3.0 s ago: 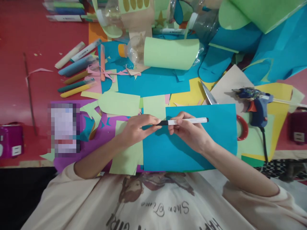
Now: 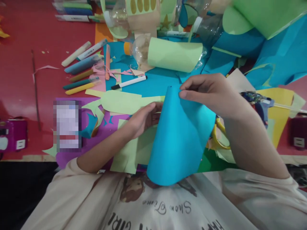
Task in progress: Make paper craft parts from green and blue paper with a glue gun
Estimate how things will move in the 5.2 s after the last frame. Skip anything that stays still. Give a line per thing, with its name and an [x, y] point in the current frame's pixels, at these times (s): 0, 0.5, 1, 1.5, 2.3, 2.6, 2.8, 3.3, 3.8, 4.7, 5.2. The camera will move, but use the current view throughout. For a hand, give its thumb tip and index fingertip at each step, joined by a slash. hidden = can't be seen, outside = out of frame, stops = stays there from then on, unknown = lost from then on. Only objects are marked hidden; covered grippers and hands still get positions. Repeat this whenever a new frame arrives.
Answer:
large blue paper sheet: [180, 137] [179, 143] [177, 139] [176, 139] [178, 140] [179, 140] [179, 140] [179, 140] [179, 139] [177, 144] [175, 141]
left hand: [160, 102]/[165, 108] [167, 108]/[160, 108] [161, 106]/[157, 110] [158, 105]/[157, 111] [156, 106]/[159, 105] [154, 107]/[158, 104] [155, 106]/[159, 104] [153, 106]/[155, 98] [154, 105]/[154, 97] [155, 107]/[158, 105] [157, 107]/[156, 93]
right hand: [176, 97]/[183, 99] [161, 109]/[163, 103] [168, 112]/[168, 108] [168, 111]/[169, 109] [167, 110]/[168, 111] [168, 110]/[167, 110] [167, 110]/[166, 110] [168, 109]/[167, 108] [168, 108]/[166, 106] [167, 112]/[164, 113] [168, 108]/[172, 112]

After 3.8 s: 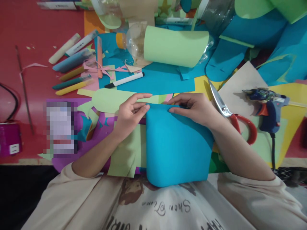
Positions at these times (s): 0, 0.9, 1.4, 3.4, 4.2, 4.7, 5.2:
large blue paper sheet: [178, 144] [177, 150] [174, 147] [169, 111] [156, 128] [155, 127] [162, 128]
left hand: [152, 106]/[151, 97] [152, 109]/[157, 106] [155, 109]/[154, 93] [132, 87]/[131, 81] [151, 110]/[156, 99] [147, 108]/[152, 97] [141, 111]/[143, 96]
right hand: [167, 110]/[165, 107] [166, 114]/[163, 114] [167, 110]/[172, 114] [212, 68]/[196, 67] [161, 115]/[153, 104] [168, 111]/[165, 105] [177, 111]/[177, 104]

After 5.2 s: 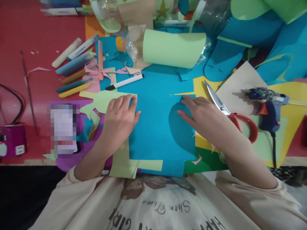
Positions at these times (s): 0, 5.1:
large blue paper sheet: [162, 128] [153, 57]
left hand: [141, 112]/[143, 97] [121, 91]/[125, 85]
right hand: [176, 111]/[176, 104] [230, 128]/[230, 114]

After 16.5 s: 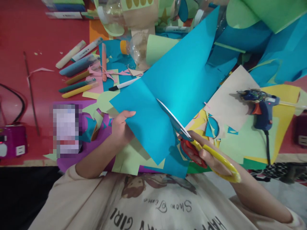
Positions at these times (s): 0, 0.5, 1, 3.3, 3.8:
large blue paper sheet: hidden hidden [171, 94] [176, 102] [177, 102]
scissors with red and yellow handles: [185, 134] [185, 133] [189, 133] hidden [180, 124]
right hand: [201, 153]/[180, 144] [198, 152]/[177, 141] [206, 149]/[176, 137] unknown

